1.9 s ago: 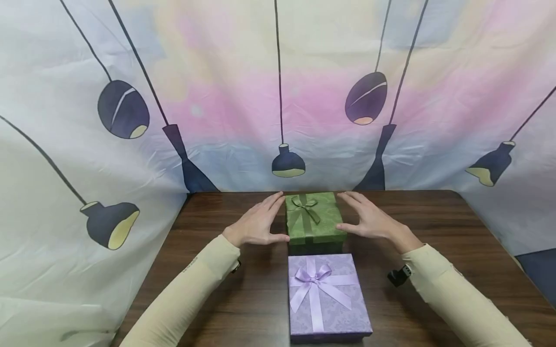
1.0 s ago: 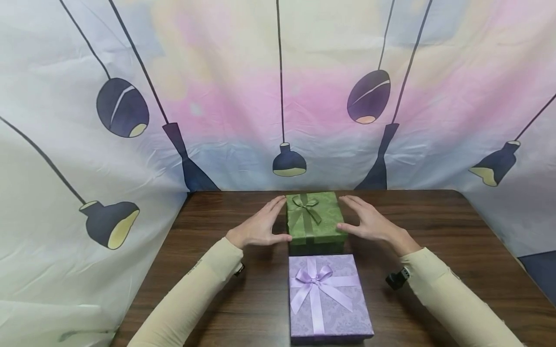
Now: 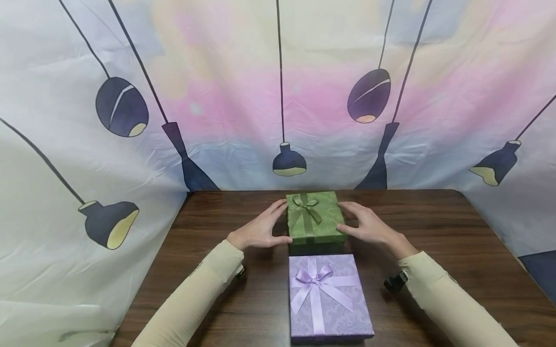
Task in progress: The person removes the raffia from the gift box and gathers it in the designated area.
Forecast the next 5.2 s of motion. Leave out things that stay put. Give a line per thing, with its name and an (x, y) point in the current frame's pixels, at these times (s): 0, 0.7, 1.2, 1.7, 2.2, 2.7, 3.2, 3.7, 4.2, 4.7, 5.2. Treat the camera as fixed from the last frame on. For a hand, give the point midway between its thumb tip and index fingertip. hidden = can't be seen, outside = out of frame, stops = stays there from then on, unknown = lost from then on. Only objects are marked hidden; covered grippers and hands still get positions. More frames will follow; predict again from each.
green gift box lid with bow: (315, 216) (314, 217) (315, 216) (315, 215) (315, 214) (316, 211) (315, 206) (315, 203) (315, 200) (316, 198) (316, 193)
left hand: (284, 221) (284, 221) (284, 220) (284, 220) (284, 217) (283, 216) (282, 212) (282, 211) (282, 210) (281, 209) (281, 206)
right hand: (332, 215) (331, 214) (332, 214) (334, 214) (334, 212) (335, 209) (336, 205) (336, 203) (337, 201) (338, 198) (342, 191)

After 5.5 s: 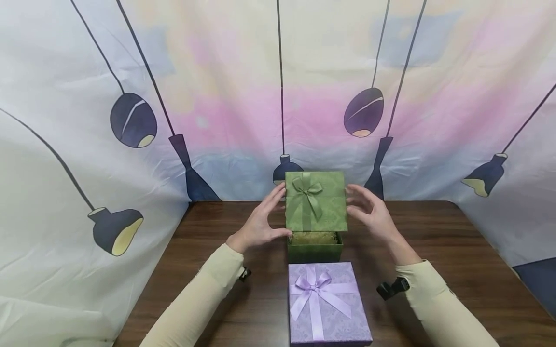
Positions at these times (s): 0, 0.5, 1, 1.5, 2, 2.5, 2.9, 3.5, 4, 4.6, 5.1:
green gift box lid with bow: (316, 201) (314, 200) (315, 200) (316, 198) (315, 197) (315, 194) (315, 195) (314, 196) (311, 197) (309, 196) (307, 194)
left hand: (282, 213) (281, 213) (280, 207) (281, 205) (279, 204) (280, 203) (279, 205) (276, 202) (275, 202) (273, 204) (270, 205)

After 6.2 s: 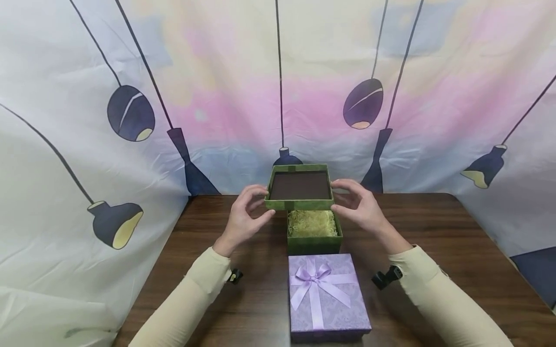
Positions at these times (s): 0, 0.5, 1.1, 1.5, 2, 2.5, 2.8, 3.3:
green gift box lid with bow: (300, 187) (294, 187) (287, 189) (281, 190) (273, 193) (268, 195) (263, 197) (257, 206)
left hand: (264, 202) (259, 205) (252, 207) (247, 210) (239, 211) (234, 213) (229, 215) (221, 223)
right hand: (325, 196) (319, 196) (312, 196) (305, 197) (296, 200) (289, 202) (284, 202) (276, 211)

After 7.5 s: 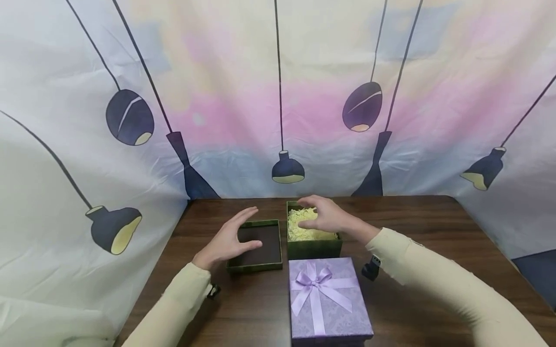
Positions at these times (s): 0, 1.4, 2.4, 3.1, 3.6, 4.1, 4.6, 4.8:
left hand: (254, 227) (279, 221) (287, 224) stops
right hand: (290, 215) (290, 217) (292, 226) (293, 229) (296, 233) stops

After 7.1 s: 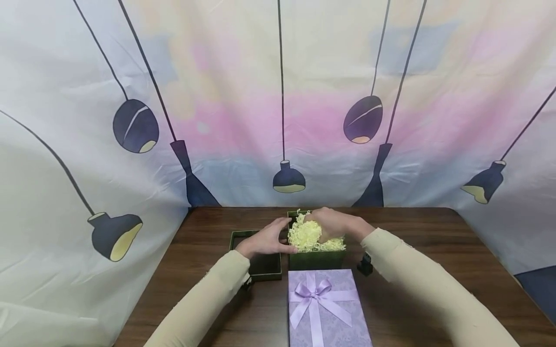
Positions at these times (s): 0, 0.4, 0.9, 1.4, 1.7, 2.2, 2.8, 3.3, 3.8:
bunch of pale yellow raffia: (310, 235) (311, 233) (311, 231) (312, 228) (313, 226) (316, 225) (325, 216) (342, 212) (351, 213)
right hand: (303, 234) (305, 231) (306, 228) (307, 222) (307, 220) (310, 218) (321, 208) (338, 202) (347, 204)

